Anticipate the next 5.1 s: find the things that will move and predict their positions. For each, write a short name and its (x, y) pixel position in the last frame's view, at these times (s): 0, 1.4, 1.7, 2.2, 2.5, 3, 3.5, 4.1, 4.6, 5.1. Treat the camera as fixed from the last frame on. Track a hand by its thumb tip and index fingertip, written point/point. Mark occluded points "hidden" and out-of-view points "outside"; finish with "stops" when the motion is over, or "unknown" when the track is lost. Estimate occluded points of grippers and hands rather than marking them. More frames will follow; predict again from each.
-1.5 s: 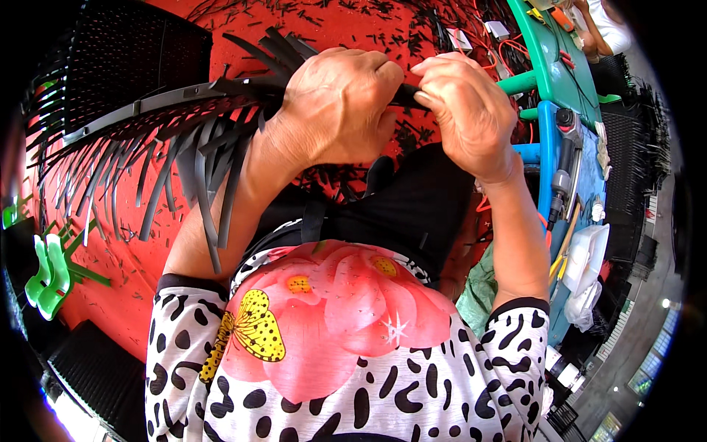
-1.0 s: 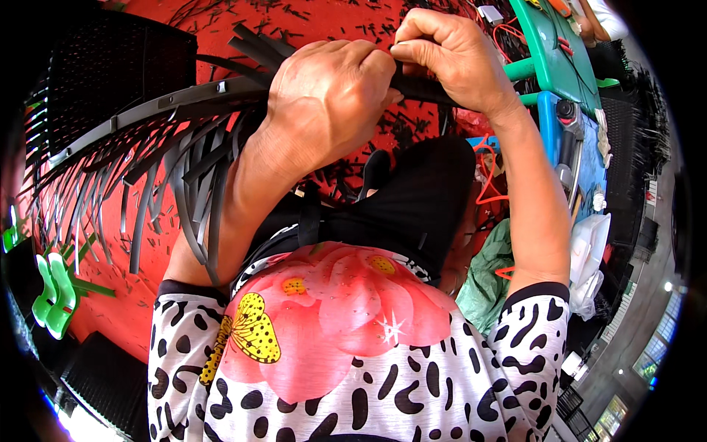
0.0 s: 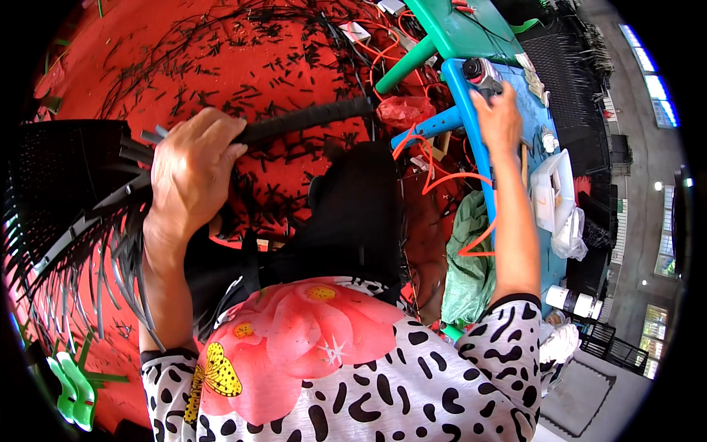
black woven rattan chair frame: (138, 190) (132, 203) (129, 207) (139, 195) (132, 198) (126, 210) (162, 162) (117, 160) (110, 200) (110, 202)
grey pneumatic staple gun: (486, 88) (311, 244) (285, 249) (297, 242) (330, 246) (494, 123) (491, 99) stops
yellow-handled snips: hidden hidden hidden hidden hidden hidden hidden (523, 157) (283, 126) (431, 93)
left hand: (233, 149)/(237, 123) (256, 153)/(253, 143) (252, 150)/(250, 148) (251, 149)/(264, 129) (245, 147)/(253, 125) (234, 159)/(232, 135) (187, 125)/(192, 77) (210, 101)/(219, 43) (214, 133)/(230, 74) (209, 125)/(214, 67)
right hand: (468, 92)/(497, 88) (384, 309)/(387, 288) (366, 304)/(374, 289) (357, 289)/(350, 217) (388, 280)/(393, 257) (481, 136)/(496, 126) (515, 127)/(527, 126) (508, 159)/(524, 137) (326, 134)/(334, 98) (423, 106)/(435, 77)

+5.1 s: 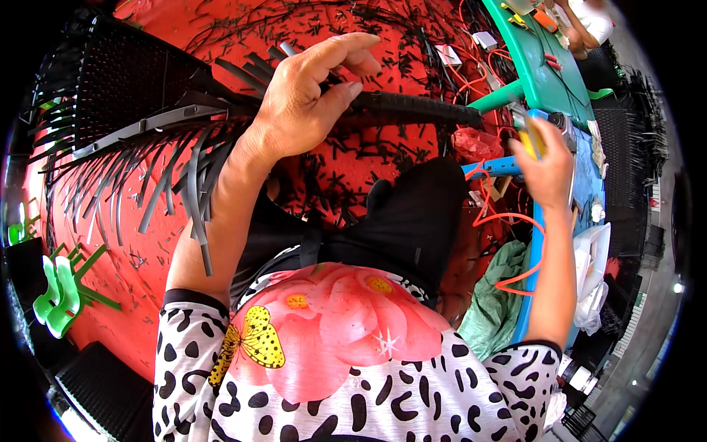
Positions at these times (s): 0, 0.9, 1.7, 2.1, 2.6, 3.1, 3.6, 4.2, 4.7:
black woven rattan chair frame: (215, 114) (200, 122) (205, 127) (208, 132) (227, 128) (234, 117) (222, 117) (221, 116) (212, 120)
yellow-handled snips: (527, 133) (558, 299) stops
left hand: (348, 86)/(376, 38) (356, 74)/(360, 20) (364, 121)/(367, 104) (367, 128)/(368, 112) (363, 126)/(368, 106) (351, 114)/(375, 97) (361, 113)/(376, 94) (354, 114)/(380, 96) (364, 120)/(386, 106)
right hand: (514, 142)/(529, 120) (346, 110)/(359, 97) (430, 114)/(408, 128) (421, 113)/(418, 148) (361, 43)/(379, 62) (353, 66)/(367, 76) (384, 71)/(370, 65) (374, 102)/(364, 104) (389, 96)/(373, 94)

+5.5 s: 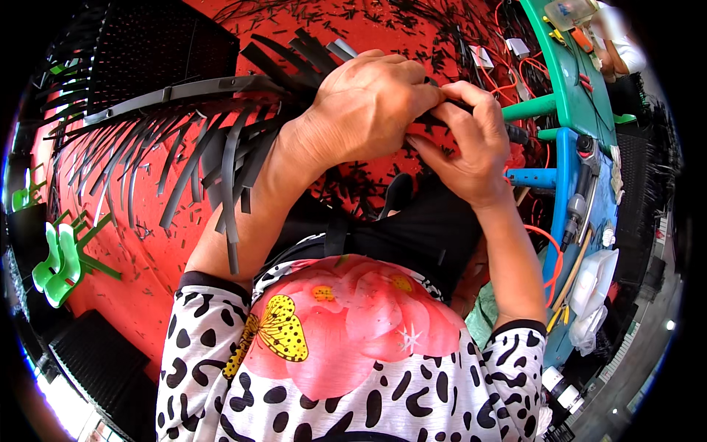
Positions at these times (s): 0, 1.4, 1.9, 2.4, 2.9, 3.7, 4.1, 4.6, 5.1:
black woven rattan chair frame: (245, 88) (239, 119) (253, 105) (251, 90) (323, 36) (260, 67) (244, 83) (243, 87) (249, 85)
grey pneumatic staple gun: (583, 179) (583, 179) (583, 179) (583, 179) (583, 179) (599, 189) (545, 187) (538, 189) (535, 190)
left hand: (401, 110)/(434, 93) (404, 135)/(410, 118) (404, 124)/(418, 103) (403, 104)/(418, 84) (406, 54)/(421, 44) (416, 81)/(423, 64) (419, 100)/(423, 85) (423, 104)/(432, 91) (420, 102)/(429, 85)
right hand: (419, 132)/(434, 107) (452, 106)/(455, 119) (398, 74)/(414, 81) (445, 60)/(461, 57) (556, 141)/(571, 144) (583, 204)/(584, 201) (511, 274)/(512, 251) (506, 272)/(503, 240) (502, 258)/(499, 221)

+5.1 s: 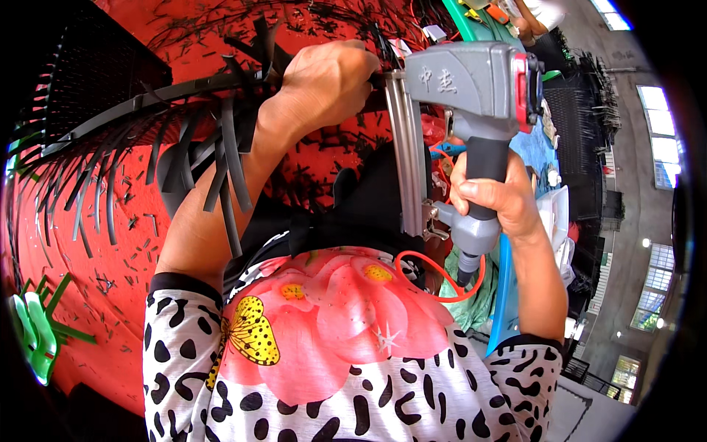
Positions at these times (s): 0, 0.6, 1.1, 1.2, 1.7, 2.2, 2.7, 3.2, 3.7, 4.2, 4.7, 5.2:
black woven rattan chair frame: (204, 91) (242, 80) (271, 71) (264, 74) (269, 71) (225, 60) (204, 84) (211, 87) (233, 76) (218, 77) (205, 77) (208, 92)
grey pneumatic staple gun: (475, 127) (517, 138) (515, 126) stops
yellow-handled snips: (531, 255) (531, 255) (531, 255) (531, 255) (525, 263) (531, 173) (416, 78) (425, 85) (541, 211) (534, 221) stops
left hand: (361, 84)/(366, 69) (346, 85)/(350, 65) (292, 56)/(302, 34) (287, 48)/(296, 28) (295, 40)/(304, 15) (346, 56)/(364, 7) (348, 74)/(383, 23) (344, 79)/(382, 33) (369, 57)/(370, 16) (372, 38)/outside (361, 37)/outside (353, 94)/(361, 79)
right hand: (465, 185)/(452, 162) (509, 150)/(516, 147) (531, 158)/(538, 158) (535, 213)/(540, 215) (520, 258)/(527, 255) (518, 182)/(532, 154) (419, 114)/(426, 74) (430, 110)/(438, 89) (538, 202)/(550, 210) (351, 85)/(364, 65) (387, 91)/(394, 88) (405, 77)/(397, 102)

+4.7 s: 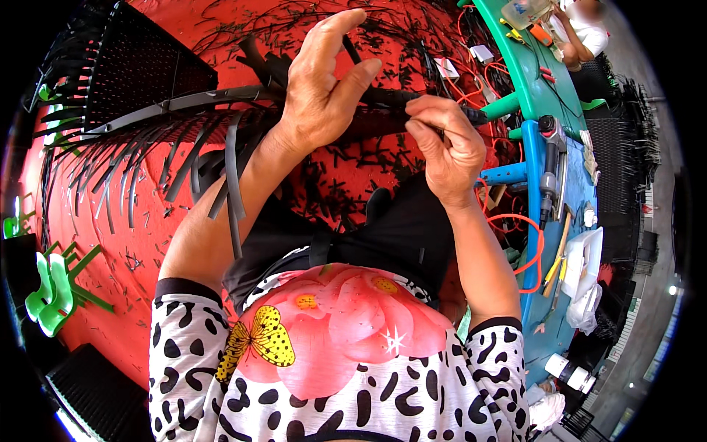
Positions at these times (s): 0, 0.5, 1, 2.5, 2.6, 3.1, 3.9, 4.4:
black woven rattan chair frame: (226, 99) (231, 113) (230, 125) (243, 114) (242, 114) (239, 116) (243, 120) (235, 121)
left hand: (375, 64)/(364, 20) (375, 120)/(383, 106) (379, 129)/(377, 120) (365, 116)/(391, 103) (365, 113)/(390, 101) (369, 114)/(394, 103) (364, 118)/(392, 105) (368, 126)/(385, 111)
right hand: (404, 121)/(411, 118) (420, 107)/(413, 133) (412, 77)/(412, 112) (391, 71)/(381, 69) (382, 74)/(377, 78) (379, 99)/(365, 100) (398, 117)/(395, 97) (401, 135)/(411, 135)

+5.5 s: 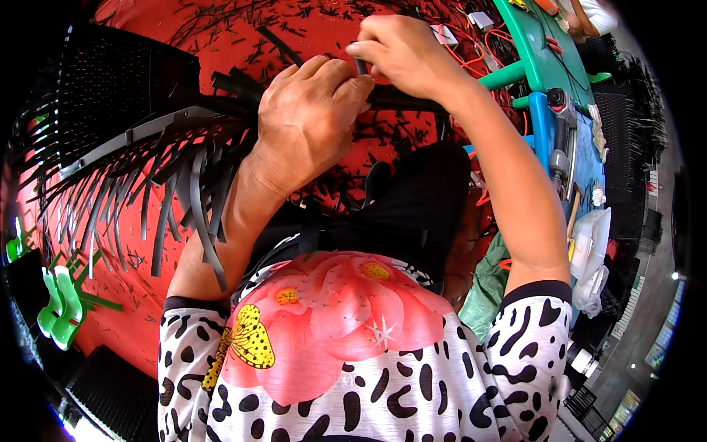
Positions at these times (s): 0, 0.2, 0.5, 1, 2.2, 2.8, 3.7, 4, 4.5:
black woven rattan chair frame: (204, 113) (210, 104) (255, 53) (269, 103) (246, 124) (247, 127) (299, 100) (292, 95) (254, 102)
grey pneumatic staple gun: (561, 138) (561, 138) (561, 138) (558, 136) (528, 176) (523, 180) (564, 148) (561, 142) (561, 142)
yellow-handled snips: (571, 250) (571, 250) (571, 250) (571, 250) (571, 250) (571, 250) (571, 250) (571, 250) (568, 186)
left hand: (356, 105)/(367, 80) (355, 97)/(368, 73) (379, 37)/(383, 20) (397, 97)/(407, 74) (407, 102)/(418, 93) (403, 107)/(427, 70) (357, 77)/(368, 57) (345, 52)/(345, 19) (364, 74)/(390, 8)
right hand: (354, 54)/(368, 51) (425, 115)/(438, 87) (440, 62)/(454, 39) (541, 130)/(554, 139) (504, 261)/(504, 250) (497, 252)/(496, 244) (549, 138)/(569, 139) (553, 234)/(575, 240) (552, 186)/(569, 158)

